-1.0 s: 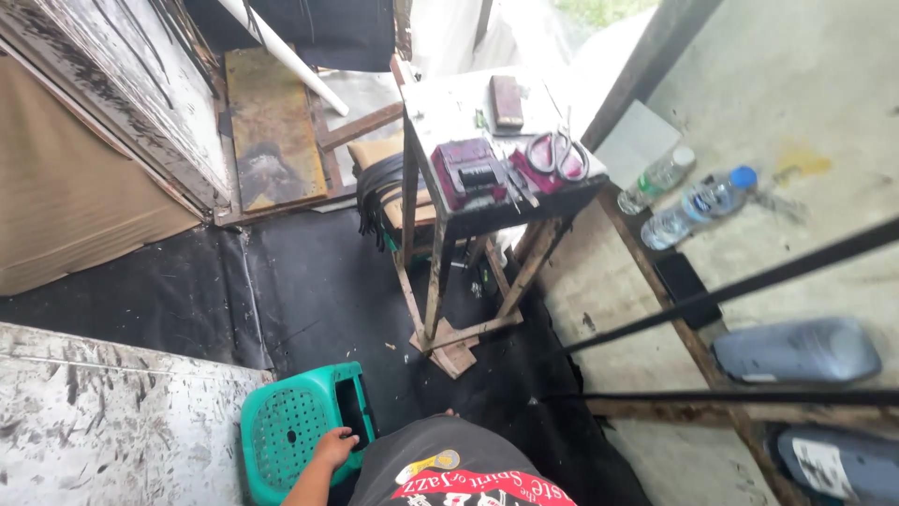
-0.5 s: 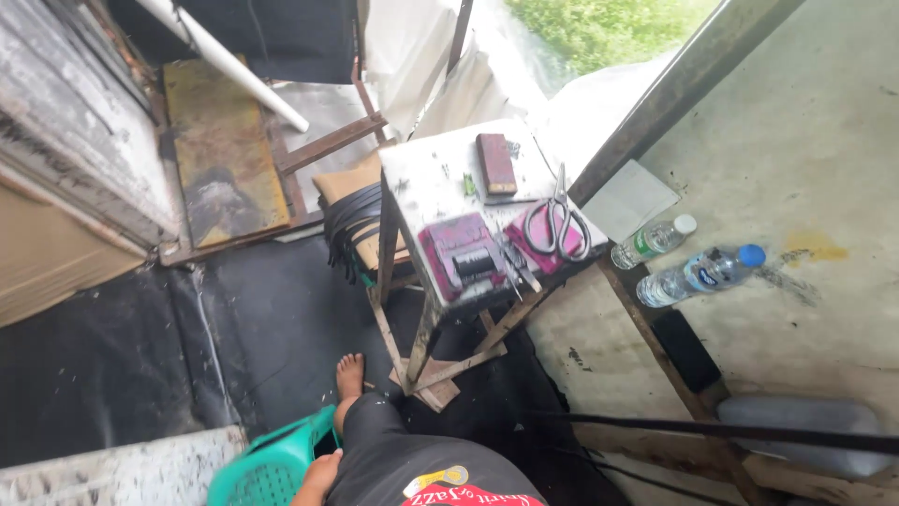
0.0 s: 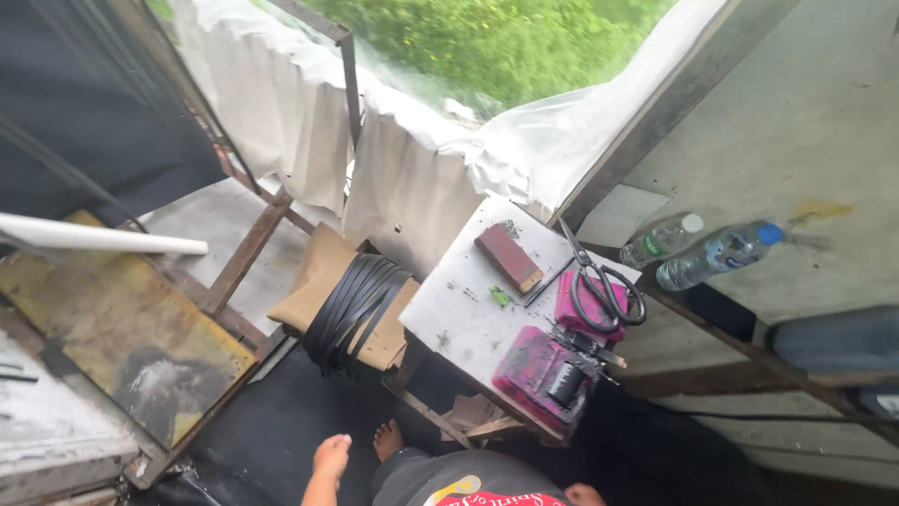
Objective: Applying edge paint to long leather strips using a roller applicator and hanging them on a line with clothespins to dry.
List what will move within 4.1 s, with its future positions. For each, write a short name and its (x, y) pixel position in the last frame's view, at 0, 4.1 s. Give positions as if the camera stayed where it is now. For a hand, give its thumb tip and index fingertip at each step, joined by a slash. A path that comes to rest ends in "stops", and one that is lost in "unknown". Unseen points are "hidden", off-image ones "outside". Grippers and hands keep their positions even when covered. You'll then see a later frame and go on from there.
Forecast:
left hand: (349, 433)/(348, 434) (364, 305)/(367, 303)
right hand: (548, 505)/(548, 504) (510, 502)/(509, 501)

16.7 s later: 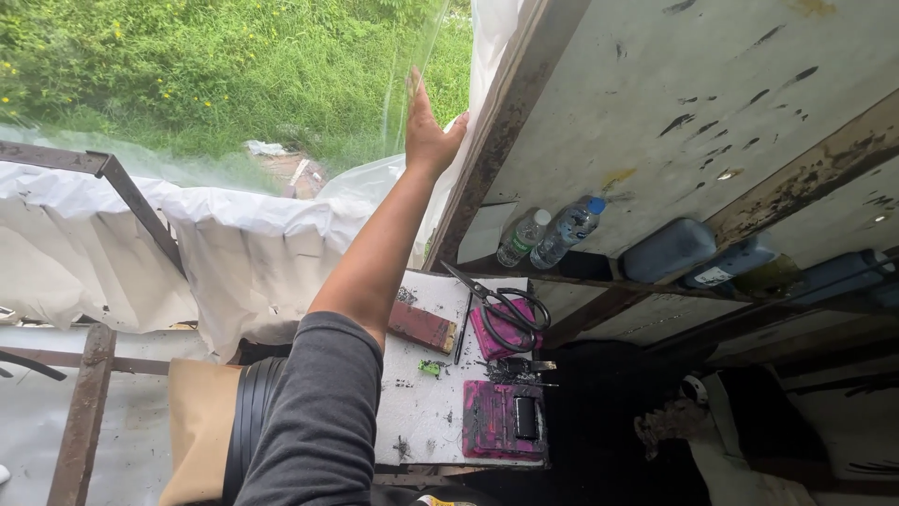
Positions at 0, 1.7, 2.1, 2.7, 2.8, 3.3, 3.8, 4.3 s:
long black leather strip: hidden hidden hidden (560, 475) (559, 489) (641, 501) (601, 486) (569, 473)
translucent white plastic sheet: (442, 162) (412, 205) stops
left hand: (465, 114)/(413, 69) (288, 260)/(283, 243) (232, 361)/(228, 350) outside/(504, 491) outside/(590, 499) outside outside outside

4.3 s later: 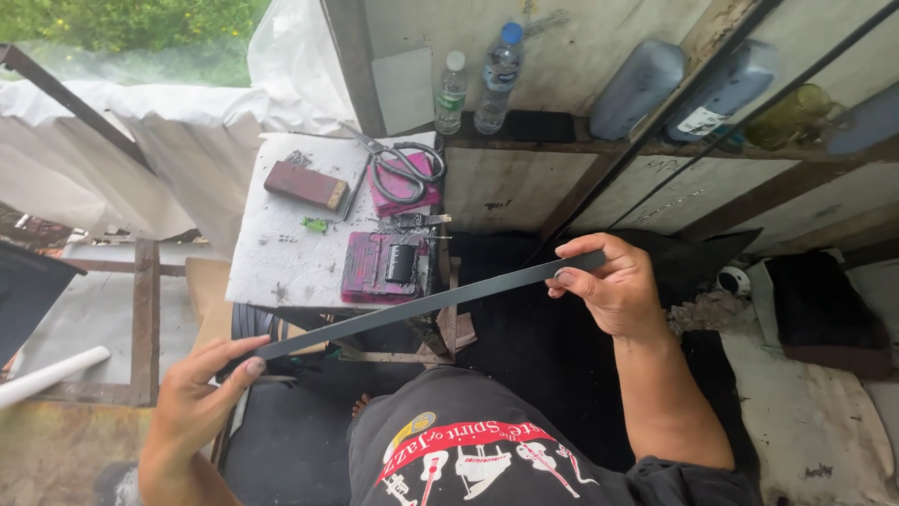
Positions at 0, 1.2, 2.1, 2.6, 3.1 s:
long black leather strip: (419, 306) (320, 245) (362, 209) (345, 219) (293, 208)
left hand: (258, 364)/(266, 341) (214, 285)/(220, 276) (272, 241)/(267, 233) (255, 239)/(251, 230) (196, 241)/(191, 229)
right hand: (561, 275)/(563, 254) (468, 268)/(459, 268) (395, 251)/(399, 249) (398, 252)/(399, 251) (406, 251)/(397, 249)

